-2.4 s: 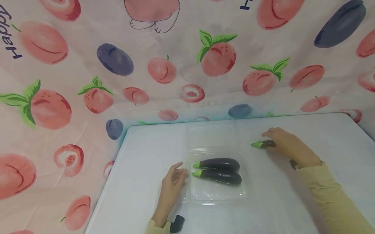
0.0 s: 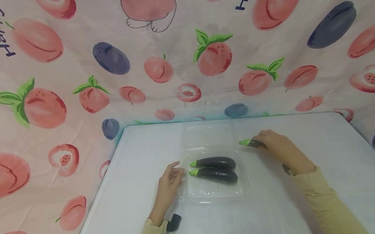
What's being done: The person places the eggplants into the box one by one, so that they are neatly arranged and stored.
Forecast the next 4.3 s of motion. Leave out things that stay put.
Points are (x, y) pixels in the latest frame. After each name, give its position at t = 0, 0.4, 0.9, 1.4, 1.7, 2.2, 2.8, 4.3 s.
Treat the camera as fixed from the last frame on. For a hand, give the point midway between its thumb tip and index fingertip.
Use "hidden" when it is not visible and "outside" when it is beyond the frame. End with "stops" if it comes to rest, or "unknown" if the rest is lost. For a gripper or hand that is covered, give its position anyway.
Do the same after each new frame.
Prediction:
dark purple eggplant with green stem: (258, 144) (258, 144) (254, 143) (248, 145) (244, 147) (236, 151) (227, 155) (208, 170)
right hand: (257, 144) (257, 144) (253, 144) (247, 146) (243, 148) (235, 151) (227, 155) (208, 168)

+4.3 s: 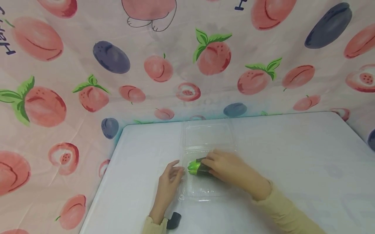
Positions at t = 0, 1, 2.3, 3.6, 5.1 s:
dark purple eggplant with green stem: (208, 168) (205, 174) (206, 184) (208, 187) (214, 186)
left hand: (183, 164) (183, 164) (183, 165) (182, 164) (177, 159)
right hand: (208, 167) (205, 173) (205, 183) (204, 186) (213, 164)

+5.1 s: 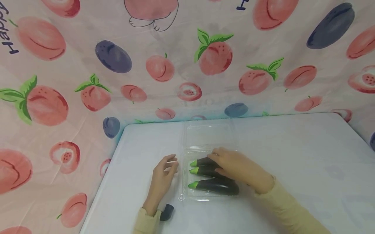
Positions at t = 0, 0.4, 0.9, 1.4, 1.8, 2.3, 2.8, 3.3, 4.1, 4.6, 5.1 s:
left hand: (178, 158) (176, 152) (177, 148) (179, 144) (180, 142) (182, 142) stops
right hand: (214, 164) (220, 153) (227, 144) (231, 139) (233, 137) (234, 137) (234, 137) (234, 138) (234, 137) (236, 136) (237, 135)

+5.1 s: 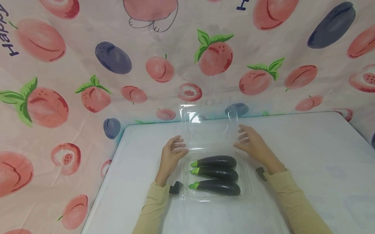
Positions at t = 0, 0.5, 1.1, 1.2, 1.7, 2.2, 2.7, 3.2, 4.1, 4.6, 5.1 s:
clear plastic clamshell box: (213, 161) (213, 161) (213, 160) (213, 160) (214, 161) (213, 162) (213, 163) (213, 164) (214, 166) (214, 168) (215, 171)
left hand: (185, 143) (185, 143) (184, 144) (184, 144) (183, 144) (180, 138) (180, 139) (180, 142) (180, 146) (178, 146) (179, 151)
right hand: (237, 135) (238, 134) (238, 134) (238, 134) (239, 136) (239, 137) (240, 139) (243, 139) (248, 139) (248, 140) (249, 149)

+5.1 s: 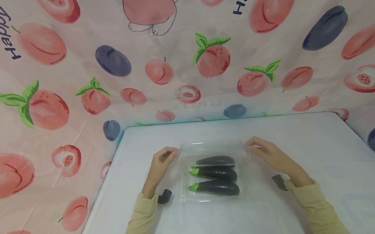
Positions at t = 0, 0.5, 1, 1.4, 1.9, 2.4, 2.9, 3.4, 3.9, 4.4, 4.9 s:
left hand: (178, 152) (180, 160) (182, 166) (182, 169) (182, 172) (181, 180) stops
right hand: (247, 149) (247, 157) (247, 162) (247, 166) (248, 168) (247, 169) (248, 169) (247, 168) (249, 166) (252, 172) (253, 177)

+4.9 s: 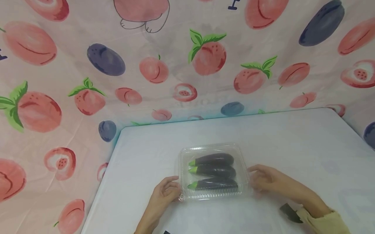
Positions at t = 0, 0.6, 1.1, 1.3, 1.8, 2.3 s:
left hand: (181, 181) (182, 183) (183, 189) stops

